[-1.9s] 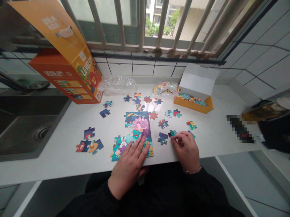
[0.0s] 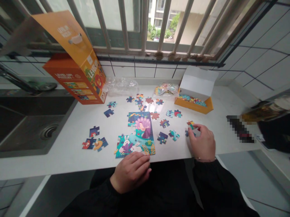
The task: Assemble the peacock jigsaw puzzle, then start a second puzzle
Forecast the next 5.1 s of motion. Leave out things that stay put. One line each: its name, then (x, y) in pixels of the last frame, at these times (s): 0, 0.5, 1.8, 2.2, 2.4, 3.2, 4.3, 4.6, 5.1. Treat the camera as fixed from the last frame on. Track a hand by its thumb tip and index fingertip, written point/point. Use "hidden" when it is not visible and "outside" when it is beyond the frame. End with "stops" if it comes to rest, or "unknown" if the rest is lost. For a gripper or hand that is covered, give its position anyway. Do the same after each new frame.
jigsaw piece with yellow flower: (192, 125) (194, 123) (113, 155) (116, 154) (116, 154) (118, 151) (119, 150) (121, 147) (119, 149)
left hand: (148, 168)/(151, 165) (150, 167)/(155, 154) (114, 162)/(113, 148) (117, 160)/(115, 149) (117, 161)/(115, 149) (124, 168)/(124, 154) (116, 158)/(125, 153) (119, 157)/(127, 150) (122, 161)/(122, 162)
right hand: (189, 129)/(193, 127) (192, 126)/(196, 120) (147, 149)/(146, 146) (146, 149)/(146, 149) (146, 149)/(146, 149) (147, 148)/(147, 149) (148, 155)/(147, 152) (150, 152)/(149, 150) (172, 137)/(172, 137)

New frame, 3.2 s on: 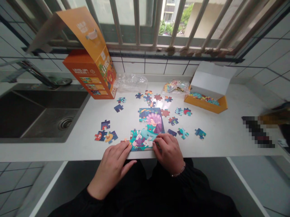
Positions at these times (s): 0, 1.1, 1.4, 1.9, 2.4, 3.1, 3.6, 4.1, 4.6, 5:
dark blue jigsaw edge piece: (172, 133) (172, 133) (172, 133) (172, 133) (173, 138) (175, 138) (179, 137) (202, 131) (212, 125) (210, 126)
left hand: (133, 160)/(133, 147) (126, 150)/(134, 146) (129, 149)/(136, 144) (131, 153)/(131, 154) (131, 152)/(131, 154) (132, 151)/(131, 154) (131, 151)/(131, 154) (133, 154)/(129, 160) stops
right hand: (155, 143)/(155, 144) (156, 150)/(156, 147) (158, 147)/(157, 145) (182, 134)/(182, 134) (171, 143)/(174, 132) (171, 143)/(176, 133) (174, 140)/(177, 133) (196, 131)/(208, 125) (207, 127)/(216, 121) (207, 128)/(211, 124)

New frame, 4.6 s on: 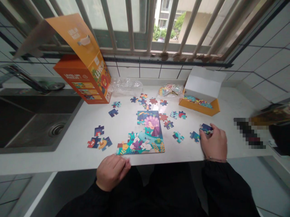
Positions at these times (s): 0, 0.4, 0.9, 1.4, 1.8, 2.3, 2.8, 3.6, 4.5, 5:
right hand: (202, 130)/(210, 124) (202, 131)/(206, 127) (201, 131)/(206, 127) (201, 131)/(206, 128) (201, 131)/(206, 128) (187, 132)/(190, 129) (168, 127)/(174, 125) (161, 110)/(164, 109) (146, 108)/(148, 105) (147, 105)/(147, 102)

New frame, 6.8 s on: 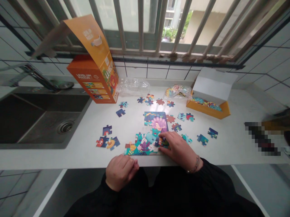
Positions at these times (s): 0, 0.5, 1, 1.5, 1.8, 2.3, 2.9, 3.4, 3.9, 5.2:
navy jigsaw piece with colourful pattern: (161, 142) (164, 140) (164, 140) (156, 133) (143, 123) (141, 121) stops
right hand: (161, 147)/(159, 138) (165, 145)/(163, 137) (165, 144)/(164, 133) (159, 138)/(158, 129) (146, 128)/(145, 117) (143, 124)/(143, 118) (145, 125)/(145, 124) (154, 120)/(147, 118) (157, 117)/(149, 112) (149, 106)/(156, 104)

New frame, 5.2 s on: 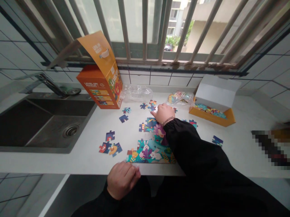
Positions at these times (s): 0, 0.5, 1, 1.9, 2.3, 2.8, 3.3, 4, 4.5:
navy jigsaw piece with orange marks: (152, 108) (152, 107) (155, 117) (160, 125) (154, 125) (154, 124) (165, 120) (171, 112) (170, 110)
right hand: (152, 112)/(158, 110) (154, 110)/(155, 108) (158, 115)/(155, 114) (158, 130)/(157, 123) (158, 130)/(157, 122) (158, 129)/(156, 122) (163, 121)/(163, 117) (173, 114)/(173, 109) (172, 114)/(171, 108)

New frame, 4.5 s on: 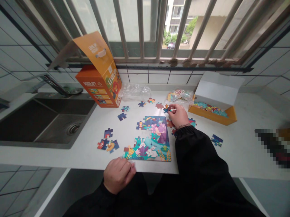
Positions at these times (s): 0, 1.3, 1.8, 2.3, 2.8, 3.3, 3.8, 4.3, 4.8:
navy jigsaw piece with orange marks: (167, 108) (162, 119) (170, 113) stops
red and teal jigsaw piece: (192, 122) (192, 122) (192, 122) (192, 122) (192, 122) (192, 122) (193, 125) (132, 141) (137, 140)
left hand: (133, 163)/(129, 171) (133, 164)/(128, 173) (133, 165)/(128, 173) (133, 164)/(128, 173) (133, 164)/(129, 171) (131, 165)/(132, 164) (131, 168)/(133, 167) stops
right hand: (169, 112)/(169, 107) (158, 124)/(157, 115) (174, 115)/(172, 112) (177, 113)/(175, 109) (215, 138)/(213, 134) (196, 127)/(198, 120) (192, 129)/(197, 126) (134, 145)/(135, 145) (140, 144)/(142, 143)

